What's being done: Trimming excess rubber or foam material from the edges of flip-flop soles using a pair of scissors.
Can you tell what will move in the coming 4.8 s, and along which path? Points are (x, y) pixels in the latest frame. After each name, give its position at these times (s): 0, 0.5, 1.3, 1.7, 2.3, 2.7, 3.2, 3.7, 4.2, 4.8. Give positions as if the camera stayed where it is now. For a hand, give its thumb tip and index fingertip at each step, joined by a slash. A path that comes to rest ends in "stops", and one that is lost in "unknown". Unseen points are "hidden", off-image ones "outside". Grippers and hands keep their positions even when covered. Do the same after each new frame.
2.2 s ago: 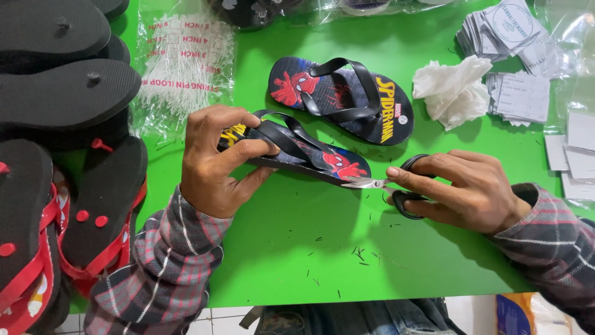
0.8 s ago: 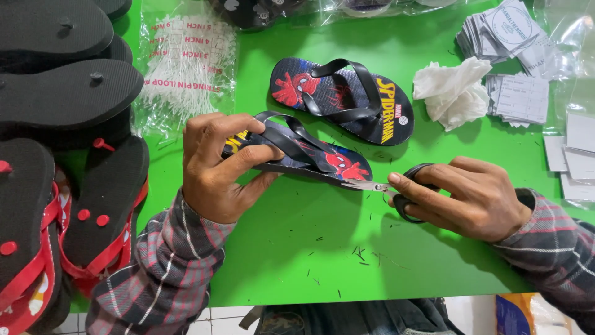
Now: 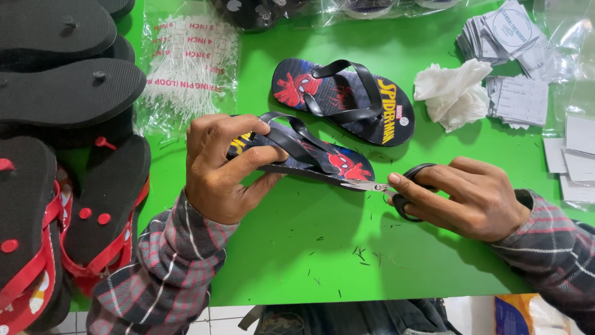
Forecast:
left hand: (285, 160)/(280, 156) (288, 160)/(280, 157) (290, 162)/(283, 160) (293, 164)/(285, 160) (292, 163)/(285, 159) (299, 168)/(289, 162) stops

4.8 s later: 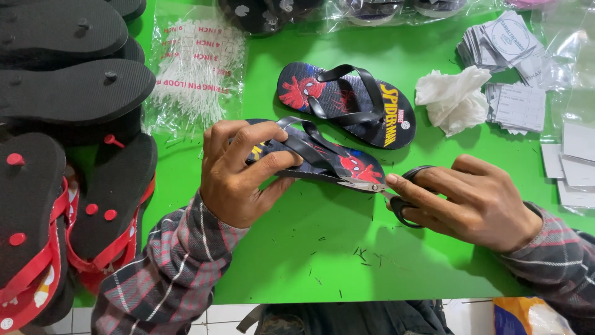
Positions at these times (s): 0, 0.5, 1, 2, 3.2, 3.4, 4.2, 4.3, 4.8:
right hand: (403, 210)/(390, 178) (406, 207)/(392, 180) (402, 208)/(388, 177) (400, 208)/(386, 177) (397, 208)/(386, 177) (397, 204)/(385, 176) (395, 208)/(383, 176) (394, 205)/(382, 176) (390, 202)/(379, 178)

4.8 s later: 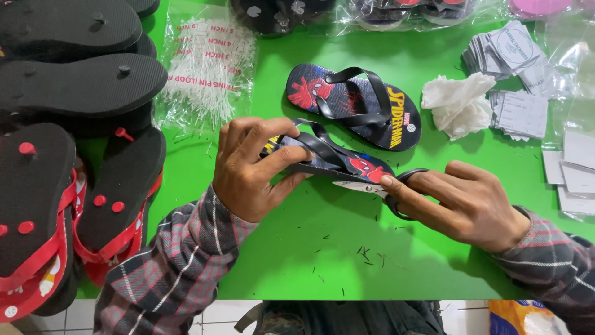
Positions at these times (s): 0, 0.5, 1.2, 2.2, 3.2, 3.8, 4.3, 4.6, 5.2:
black Spider-Man flip-flop: (318, 154) (318, 155) (316, 151) (321, 156) (323, 157) (324, 157) (324, 157) (325, 157) (331, 163)
black-handled scissors: (382, 190) (399, 184) (397, 191) (395, 187) (389, 187) (388, 187) (388, 188) (389, 187) (393, 188)
right hand: (395, 201)/(386, 178) (411, 209)/(405, 174) (412, 213)/(401, 180) (407, 207)/(400, 174) (404, 207)/(396, 175) (404, 205)/(392, 175) (405, 207)/(395, 177) (406, 204)/(396, 177) (400, 207)/(399, 177)

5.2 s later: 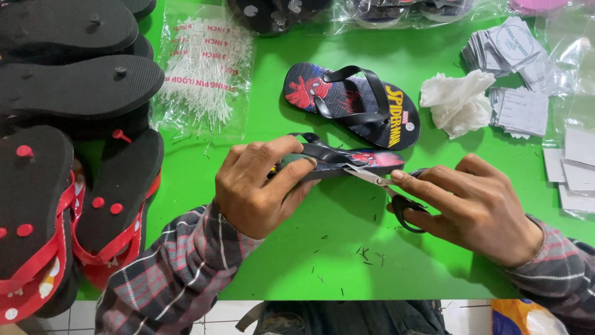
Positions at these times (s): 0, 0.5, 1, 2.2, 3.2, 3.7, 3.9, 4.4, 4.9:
black Spider-Man flip-flop: (327, 163) (330, 168) (328, 168) (316, 171) (313, 172) (303, 174) (303, 171) (304, 154) (299, 158)
black-handled scissors: (391, 187) (388, 189) (388, 187) (401, 167) (396, 168) (387, 185) (385, 190) (399, 176) (395, 194)
left hand: (319, 172)/(311, 162) (323, 179)/(318, 173) (325, 175)/(316, 172) (324, 180)/(310, 152) (330, 208)/(333, 143) (321, 214)/(326, 152) (324, 209)/(325, 148) (319, 174)/(324, 155) (315, 174)/(322, 160)
right hand: (398, 206)/(396, 176) (393, 215)/(391, 181) (394, 210)/(389, 177) (411, 193)/(404, 155) (407, 189)/(396, 154) (402, 200)/(388, 171) (398, 205)/(383, 177) (408, 196)/(402, 164) (403, 213)/(394, 179)

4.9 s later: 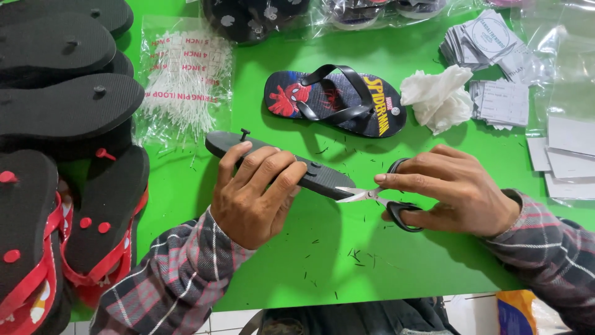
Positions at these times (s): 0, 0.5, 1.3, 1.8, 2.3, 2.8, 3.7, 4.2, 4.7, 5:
black Spider-Man flip-flop: (281, 166) (279, 165) (277, 163) (277, 163) (277, 164) (278, 163) (274, 175) (272, 185) stops
black-handled scissors: (381, 195) (381, 194) (379, 196) (380, 196) (381, 194) (376, 197) (383, 180) (381, 188) (378, 192) (377, 194)
left hand: (297, 181)/(304, 166) (300, 177)/(305, 166) (300, 176)/(304, 165) (301, 175)/(304, 164) (302, 173)/(303, 164) (302, 172)/(307, 170) (297, 180)/(297, 163) (303, 181)/(304, 166) (319, 187)/(303, 172) (318, 190)/(304, 172)
right hand: (390, 213)/(379, 179) (395, 215)/(382, 182) (392, 214)/(381, 185) (393, 213)/(380, 187) (392, 217)/(381, 185) (389, 214)/(378, 188) (393, 200)/(385, 167) (392, 203)/(382, 176) (393, 208)/(378, 182) (391, 210)/(378, 184)

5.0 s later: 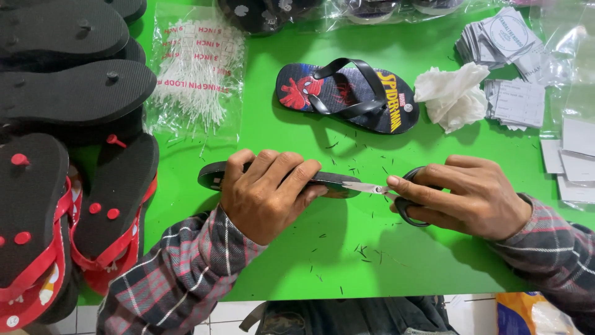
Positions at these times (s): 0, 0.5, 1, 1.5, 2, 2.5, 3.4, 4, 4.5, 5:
black Spider-Man flip-flop: (281, 180) (280, 180) (280, 180) (281, 169) (319, 192) (331, 227) (332, 234) (334, 237) (335, 237) (338, 219)
black-handled scissors: (387, 191) (388, 193) (386, 191) (403, 162) (416, 174) (409, 180) (405, 190) (412, 195) (414, 195) (420, 184)
left hand: (329, 183)/(315, 166) (327, 181)/(315, 169) (329, 182)/(315, 168) (308, 171)/(294, 155) (308, 179)/(291, 146) (322, 205)/(333, 151) (334, 216)/(335, 160) (334, 222)/(338, 166) (336, 222)/(340, 168) (329, 207)/(321, 150)
right hand: (401, 207)/(389, 181) (406, 211)/(390, 182) (403, 203)/(388, 179) (410, 185)/(409, 151) (399, 200)/(417, 163) (394, 212)/(398, 165) (396, 211)/(399, 179) (403, 217)/(406, 186) (402, 218)/(414, 188) (405, 215)/(414, 173)

